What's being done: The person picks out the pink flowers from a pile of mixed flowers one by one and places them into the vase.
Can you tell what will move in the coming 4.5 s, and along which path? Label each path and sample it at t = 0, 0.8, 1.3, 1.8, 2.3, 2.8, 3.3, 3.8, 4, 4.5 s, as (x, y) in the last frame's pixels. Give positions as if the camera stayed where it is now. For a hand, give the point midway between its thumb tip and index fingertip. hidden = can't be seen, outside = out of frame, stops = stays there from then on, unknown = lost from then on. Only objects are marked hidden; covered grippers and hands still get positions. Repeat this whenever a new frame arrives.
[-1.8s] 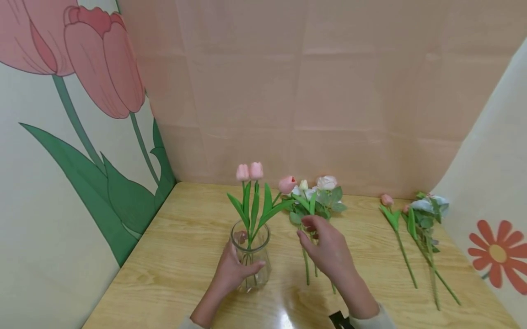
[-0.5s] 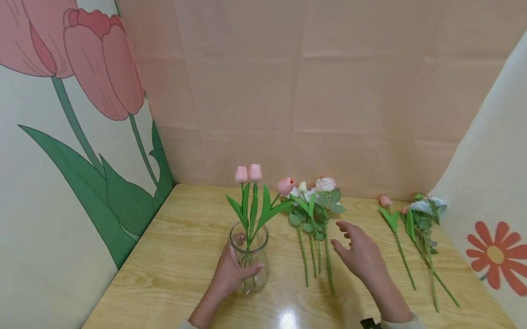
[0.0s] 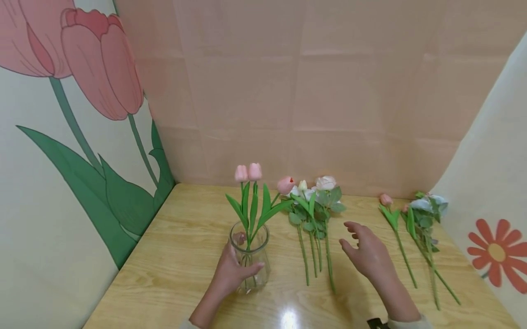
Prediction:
right hand: (356, 233) (374, 235) (385, 238) (389, 239) (393, 239) (398, 239) (402, 239) (405, 239) (408, 239) (412, 240)

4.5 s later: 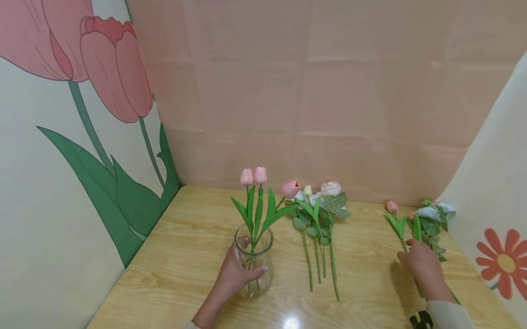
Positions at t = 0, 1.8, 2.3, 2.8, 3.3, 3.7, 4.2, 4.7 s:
pink tulip: (402, 237) hidden hidden (396, 230) (389, 224) (384, 219) (379, 217) (371, 212)

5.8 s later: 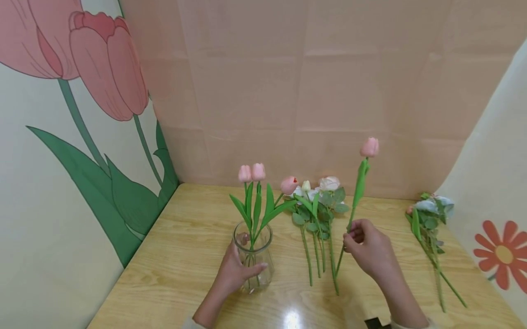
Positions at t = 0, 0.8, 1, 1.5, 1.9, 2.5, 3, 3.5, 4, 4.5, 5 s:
pink tulip: (355, 202) (341, 198) (337, 197) (327, 193) (319, 190) (308, 179) (303, 170) (290, 170) (276, 178) (270, 197) (256, 221)
right hand: (361, 232) (344, 231) (339, 231) (326, 230) (320, 228) (308, 216) (300, 208) (290, 206) (282, 215) (277, 225) (275, 231)

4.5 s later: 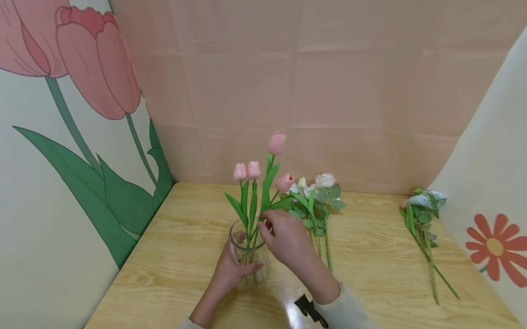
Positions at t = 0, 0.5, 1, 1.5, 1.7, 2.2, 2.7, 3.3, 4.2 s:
pink tulip: (266, 195) (252, 220) (250, 226) stops
right hand: (274, 223) (271, 228) (282, 230) (302, 229) (312, 229) (328, 232) (345, 234) (367, 235) (410, 245)

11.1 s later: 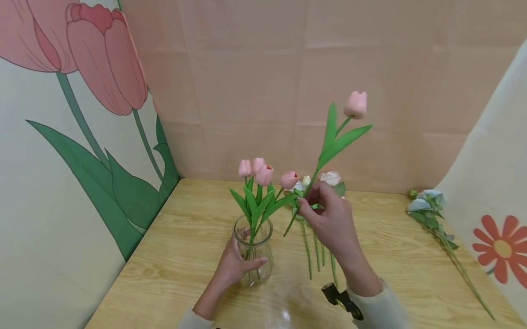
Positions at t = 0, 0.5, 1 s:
pink tulip: (319, 165) (301, 165) (274, 190)
right hand: (317, 200) (298, 199) (282, 216)

